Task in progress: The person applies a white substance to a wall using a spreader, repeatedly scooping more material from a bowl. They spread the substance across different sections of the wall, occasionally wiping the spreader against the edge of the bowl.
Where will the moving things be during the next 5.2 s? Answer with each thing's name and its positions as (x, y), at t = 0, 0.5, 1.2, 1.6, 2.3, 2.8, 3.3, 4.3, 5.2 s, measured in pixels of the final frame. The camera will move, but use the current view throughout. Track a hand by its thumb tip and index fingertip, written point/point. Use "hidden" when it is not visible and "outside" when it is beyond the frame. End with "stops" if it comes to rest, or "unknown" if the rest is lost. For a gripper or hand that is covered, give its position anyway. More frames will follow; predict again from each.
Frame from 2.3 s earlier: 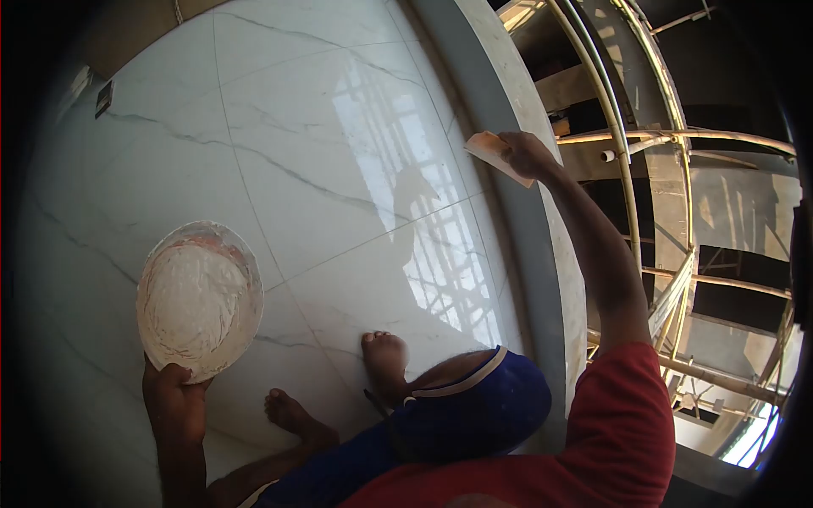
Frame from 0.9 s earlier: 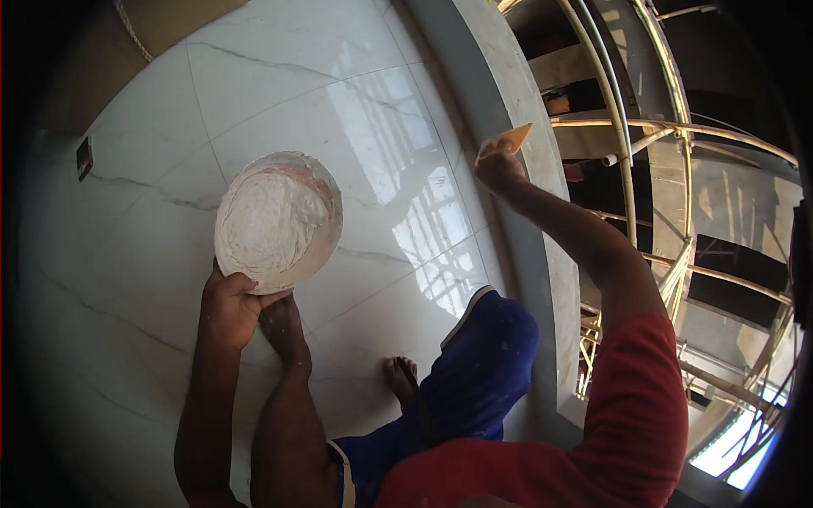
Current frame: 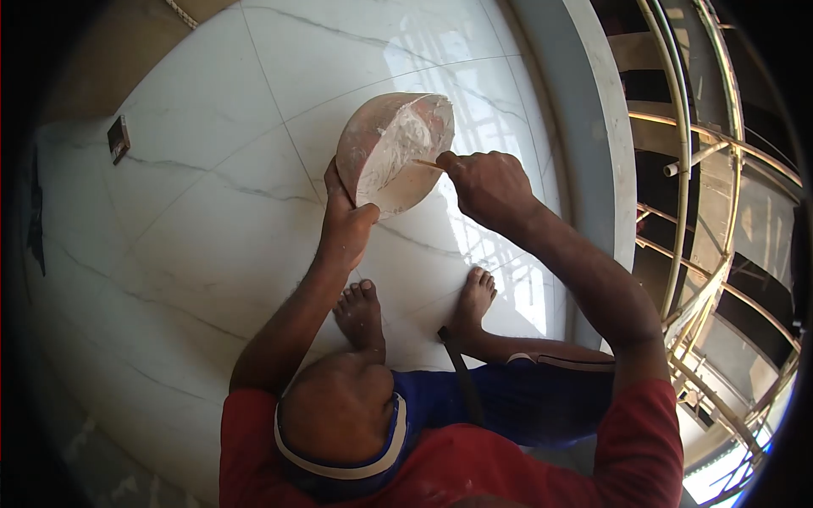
round plastic bowl of white putty: (395, 152) (370, 158) (345, 209) (347, 212) (351, 213) (350, 214) (354, 213) (372, 200) (366, 182)
orange plastic spreader: (429, 165) (397, 193) (639, 151) (623, 166) (615, 145) (609, 144) (603, 165) (590, 195) (377, 208)
left hand: (373, 209)/(347, 154) (365, 223)/(332, 176) (339, 268)/(310, 221) (340, 273)/(311, 227) (342, 271)/(313, 225) (341, 274)/(312, 228) (343, 269)/(317, 225) (351, 259)/(331, 207) (356, 246)/(327, 197)
right hand: (468, 175)/(448, 163) (398, 190)/(390, 186) (635, 166)/(624, 147) (614, 189)/(611, 170) (606, 167)/(603, 147) (601, 164)/(598, 146) (593, 178)/(588, 160) (587, 205)/(581, 195) (402, 204)/(394, 201)

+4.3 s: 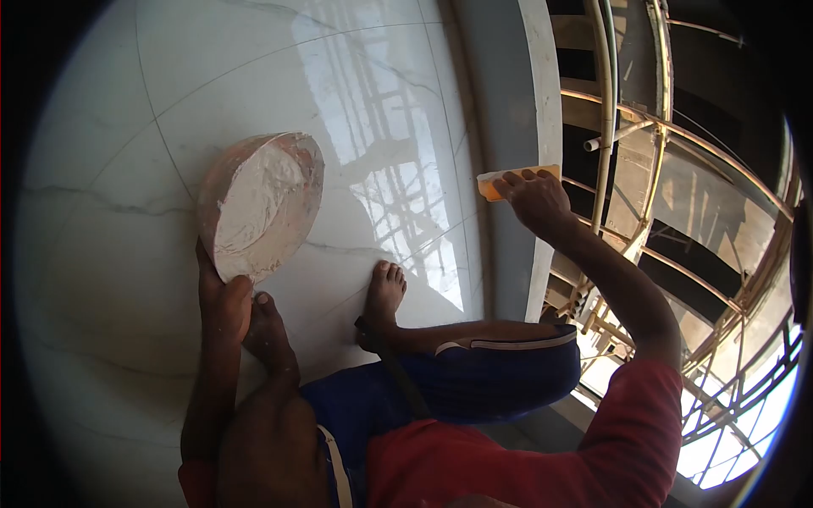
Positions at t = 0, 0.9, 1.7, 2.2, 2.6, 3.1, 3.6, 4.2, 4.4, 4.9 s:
round plastic bowl of white putty: (260, 206) (251, 187) (248, 184) (238, 184) (237, 199) (242, 191) (227, 207) stops
orange plastic spreader: (517, 182) (265, 220) (261, 234) (258, 246) (294, 206) (236, 228) (508, 109) (550, 74) (546, 89) (540, 76)
left hand: (244, 284)/(216, 220) (247, 269)/(209, 210) (249, 270)/(212, 211) (243, 277)/(207, 219) (242, 280)/(204, 224) (247, 278)/(204, 223) (230, 284)/(191, 228) stops
right hand: (513, 193)/(505, 181) (294, 213)/(284, 209) (273, 230)/(269, 217) (270, 230)/(257, 209) (307, 198)/(298, 176) (275, 243)/(264, 228) (526, 111)/(513, 87) (537, 91)/(536, 69) (536, 108)/(535, 88) (527, 101)/(526, 87)

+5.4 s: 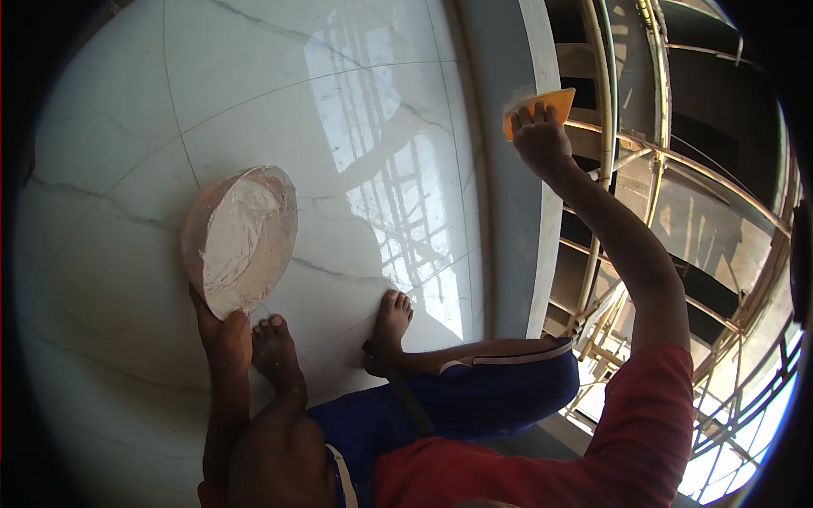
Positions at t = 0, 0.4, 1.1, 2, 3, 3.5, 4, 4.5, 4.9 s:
round plastic bowl of white putty: (240, 241) (241, 243) (241, 240) (205, 39) outside (261, 32) (217, 93) (213, 80) (214, 78)
orange plastic spreader: (539, 112) (545, 135) (534, 151) (333, 11) outside outside outside outside outside
left hand: (240, 315)/(205, 261) (239, 318)/(204, 262) (237, 316)/(203, 260) (128, 199)/(146, 56) outside (173, 75)/(198, 35) (153, 172)/(160, 113) (142, 162)/(151, 105) (145, 166)/(155, 106)
right hand: (527, 131)/(526, 114) (520, 157)/(526, 150) (519, 173)/(523, 165) (467, 29)/outside outside outside (525, 4)/outside outside outside

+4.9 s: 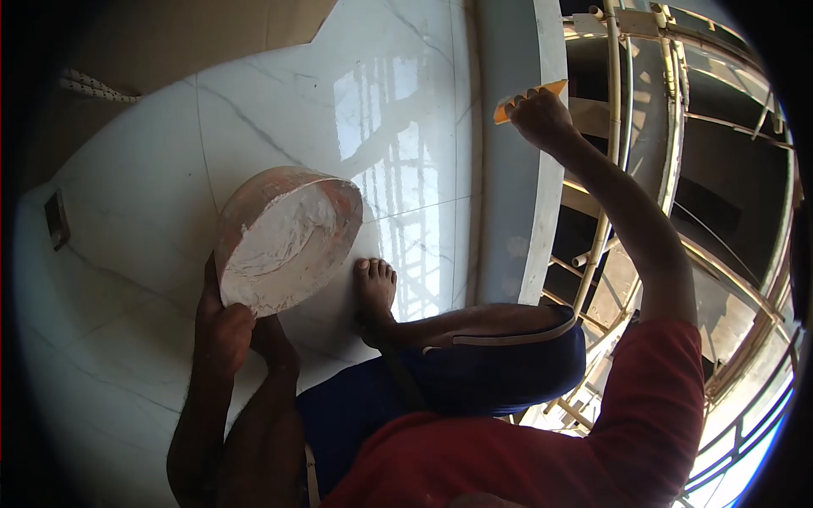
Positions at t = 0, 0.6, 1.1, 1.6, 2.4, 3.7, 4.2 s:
orange plastic spreader: (530, 100) (527, 85) (524, 153) (522, 123) (538, 153) (468, 192) (483, 164)
right hand: (521, 117)/(521, 112) (515, 99)/(516, 96) (513, 170)/(518, 169) (512, 140)/(515, 140) (519, 174)/(524, 174) (482, 196)/(467, 180) (497, 162)/(481, 146)

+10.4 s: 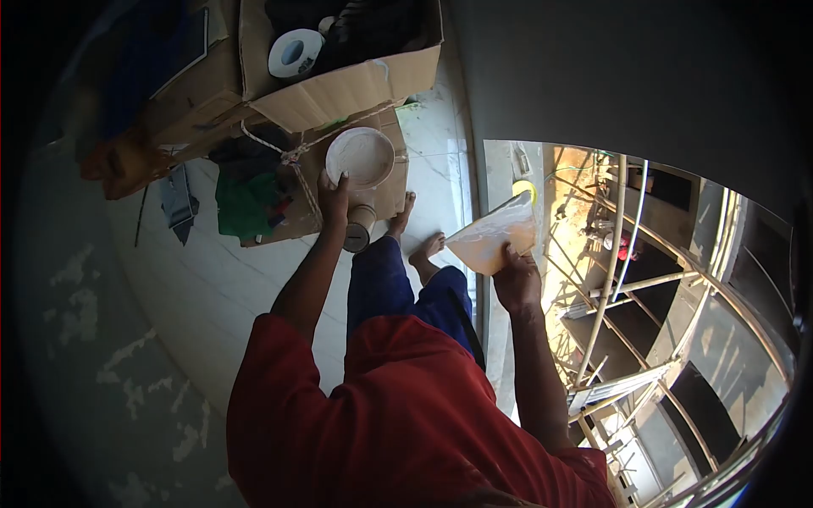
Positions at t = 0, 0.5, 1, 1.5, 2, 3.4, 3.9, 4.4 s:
orange plastic spreader: (494, 237) (543, 230) (544, 252) (539, 253) (559, 252) (589, 217) (574, 159) (665, 124)
left hand: (342, 175)/(328, 169) (457, 209)/(461, 222) (512, 212)/(506, 220) (532, 226)/(526, 229) (530, 213)/(521, 221) (566, 277)/(562, 230) (572, 190)/(566, 163) (657, 155)/(650, 132)
right hand: (511, 247)/(507, 231) (564, 235)/(558, 215) (570, 260)/(554, 236) (565, 263)/(548, 245) (581, 266)/(562, 245) (602, 240)/(586, 226) (588, 222)/(565, 209) (558, 310)/(557, 305)

